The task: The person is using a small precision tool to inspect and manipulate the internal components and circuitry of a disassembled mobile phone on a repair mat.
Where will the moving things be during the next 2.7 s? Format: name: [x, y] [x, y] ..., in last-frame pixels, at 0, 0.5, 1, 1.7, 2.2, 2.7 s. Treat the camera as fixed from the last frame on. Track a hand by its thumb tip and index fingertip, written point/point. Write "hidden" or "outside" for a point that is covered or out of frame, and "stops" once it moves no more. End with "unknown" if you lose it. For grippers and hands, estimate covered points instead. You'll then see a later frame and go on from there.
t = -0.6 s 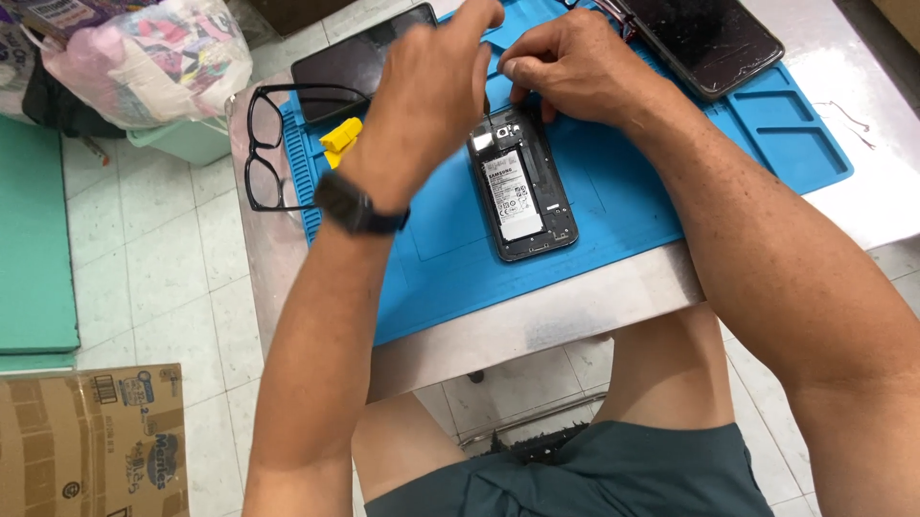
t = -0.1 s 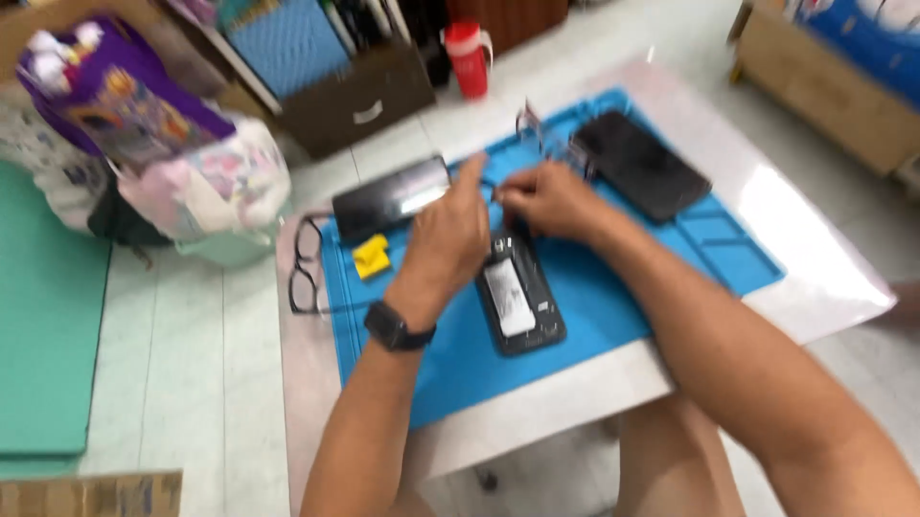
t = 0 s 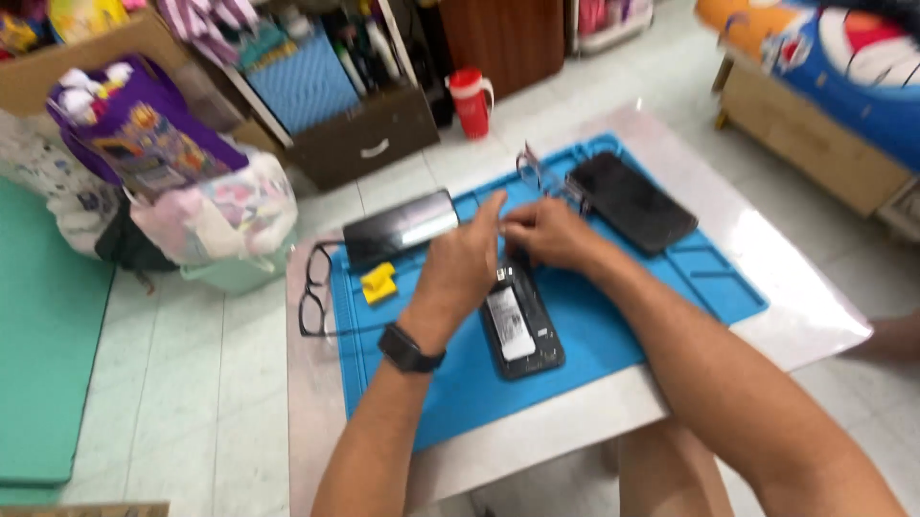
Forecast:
left hand: [496, 232]/[508, 191] [482, 228]/[488, 206] [482, 231]/[493, 203] [485, 234]/[495, 201] [486, 226]/[491, 204] [485, 224]/[487, 205]

